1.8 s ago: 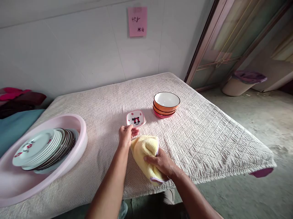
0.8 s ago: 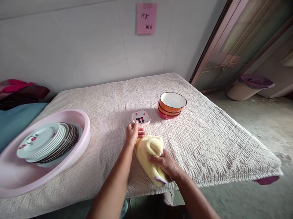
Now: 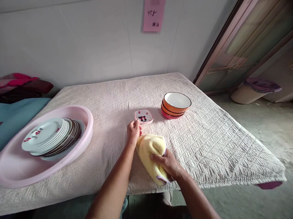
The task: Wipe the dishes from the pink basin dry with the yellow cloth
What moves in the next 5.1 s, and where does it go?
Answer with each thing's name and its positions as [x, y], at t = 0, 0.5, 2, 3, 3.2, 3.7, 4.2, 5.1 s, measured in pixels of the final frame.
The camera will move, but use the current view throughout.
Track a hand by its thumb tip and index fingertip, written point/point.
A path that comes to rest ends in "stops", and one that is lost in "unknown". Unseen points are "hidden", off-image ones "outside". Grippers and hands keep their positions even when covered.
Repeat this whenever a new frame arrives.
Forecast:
yellow cloth: [153, 156] [153, 157] [143, 156] [139, 153] [139, 154] [138, 154] [133, 152] hidden
white plate with red flowers: [43, 134] [43, 134] [43, 134] [49, 133] [49, 133] [44, 132] [68, 130] [116, 150]
left hand: [139, 119]/[140, 126] [138, 119]/[140, 127] [131, 122]/[131, 121] unknown
right hand: [150, 156]/[150, 151] [150, 157]/[150, 152] [135, 154]/[137, 151] [133, 153]/[135, 149] [133, 154]/[135, 149] [132, 154]/[134, 151] [130, 148]/[132, 145] unknown

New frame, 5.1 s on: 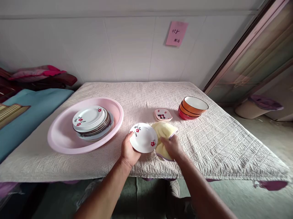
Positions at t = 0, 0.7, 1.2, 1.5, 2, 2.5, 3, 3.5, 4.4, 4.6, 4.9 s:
yellow cloth: hidden [134, 137] [145, 135] [146, 133] [142, 134] [147, 134] [146, 133] [147, 132] [147, 128] [148, 129] [149, 127]
white plate with red flowers: [143, 137] [125, 134] [136, 134] [137, 137] [133, 138] [137, 131] [135, 132] [135, 134] [134, 131] [136, 126] [136, 129]
left hand: [133, 130]/[140, 127] [127, 128]/[134, 127] [133, 126]/[142, 126] [131, 124]/[141, 124] [128, 123]/[139, 125] [133, 126]/[144, 124] [131, 121]/[142, 121] [131, 121]/[141, 121] [135, 129]/[137, 131] [138, 131]/[140, 133] [136, 129]/[138, 134]

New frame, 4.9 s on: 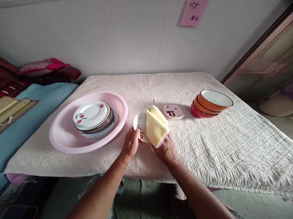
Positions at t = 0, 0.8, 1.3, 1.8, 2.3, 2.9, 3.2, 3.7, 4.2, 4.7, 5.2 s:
yellow cloth: [157, 126] [155, 133] [155, 133] [164, 123] [163, 126] [166, 128] [162, 147] [172, 132] [173, 135] [169, 152] [162, 143]
white plate with red flowers: [141, 128] [144, 125] [143, 125] [148, 136] [153, 131] [153, 135] [153, 127] [155, 133] [159, 139] [155, 133] [148, 124]
left hand: [141, 128]/[144, 134] [142, 129]/[147, 135] [143, 131]/[147, 136] [142, 136]/[150, 133] [147, 132]/[150, 130] [149, 132]/[149, 130] [145, 124]/[146, 123] [150, 127]/[148, 126] [152, 131]/[150, 126] [145, 130]/[146, 129] [140, 122]/[140, 123]
right hand: [153, 140]/[149, 137] [148, 146]/[144, 142] [150, 145]/[148, 142] [162, 139]/[161, 134] [162, 134]/[161, 128] [160, 136]/[161, 135] [159, 135]/[158, 130] [163, 137]/[163, 129] [166, 141]/[165, 133] [163, 142]/[163, 134] [157, 130]/[156, 124]

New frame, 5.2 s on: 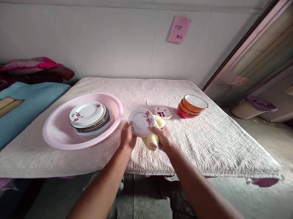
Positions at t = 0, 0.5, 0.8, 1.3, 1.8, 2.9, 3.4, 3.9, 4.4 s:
yellow cloth: [153, 137] [164, 143] [157, 143] [158, 139] [157, 136] [155, 145] stops
white plate with red flowers: [141, 122] [158, 127] [155, 123] [157, 119] [144, 115] stops
left hand: [134, 121]/[135, 122] [143, 118]/[143, 122] [140, 120]/[141, 121] [148, 126]/[144, 129] [138, 121]/[136, 122] [139, 122]/[138, 124] [118, 128]/[117, 129] [82, 117]/[72, 122] [78, 115]/[73, 118]
right hand: [149, 126]/[148, 122] [160, 133]/[158, 129] [156, 130]/[153, 126] [160, 127]/[158, 125] [157, 132]/[156, 132] [155, 143]/[154, 143] [155, 143]/[153, 144] unknown

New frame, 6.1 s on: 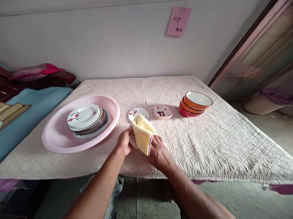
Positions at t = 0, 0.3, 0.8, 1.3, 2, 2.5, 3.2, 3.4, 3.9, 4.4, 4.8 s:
yellow cloth: [143, 133] [149, 132] [151, 133] [151, 131] [147, 129] [151, 128] [151, 130] stops
white plate with red flowers: [134, 139] [139, 127] [141, 126] [140, 124] [139, 127] [138, 129] [139, 124] [136, 126] [135, 129] [135, 129] [136, 125]
left hand: [135, 127]/[137, 130] [141, 128]/[146, 127] stops
right hand: [147, 150]/[141, 145] [144, 145]/[141, 142] [147, 145]/[143, 141] [146, 145]/[143, 141] [147, 143]/[144, 141] [149, 142]/[146, 139] [148, 142]/[144, 138] [146, 144]/[141, 141] [147, 143]/[143, 139] [149, 143]/[144, 140] [146, 145]/[142, 140]

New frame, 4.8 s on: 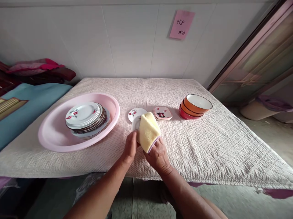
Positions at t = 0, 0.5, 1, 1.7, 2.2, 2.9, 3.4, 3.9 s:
yellow cloth: [149, 131] [149, 131] [149, 130] [172, 124] [162, 134] [161, 134] [154, 148] [163, 135]
white plate with red flowers: [136, 125] [136, 126] [136, 126] [144, 132] [149, 132] [144, 134] [144, 130] [146, 132]
left hand: [138, 130]/[141, 135] [138, 130]/[140, 137] [138, 130]/[142, 137] [140, 134]/[143, 135] [142, 134]/[143, 131] [140, 129]/[138, 129] [136, 127]/[140, 126] [140, 126]/[139, 125]
right hand: [146, 145]/[142, 140] [146, 145]/[142, 140] [147, 145]/[143, 141] [165, 135]/[167, 131] [158, 135]/[156, 132] [155, 136]/[156, 130] [152, 137]/[152, 131] [156, 136]/[157, 130]

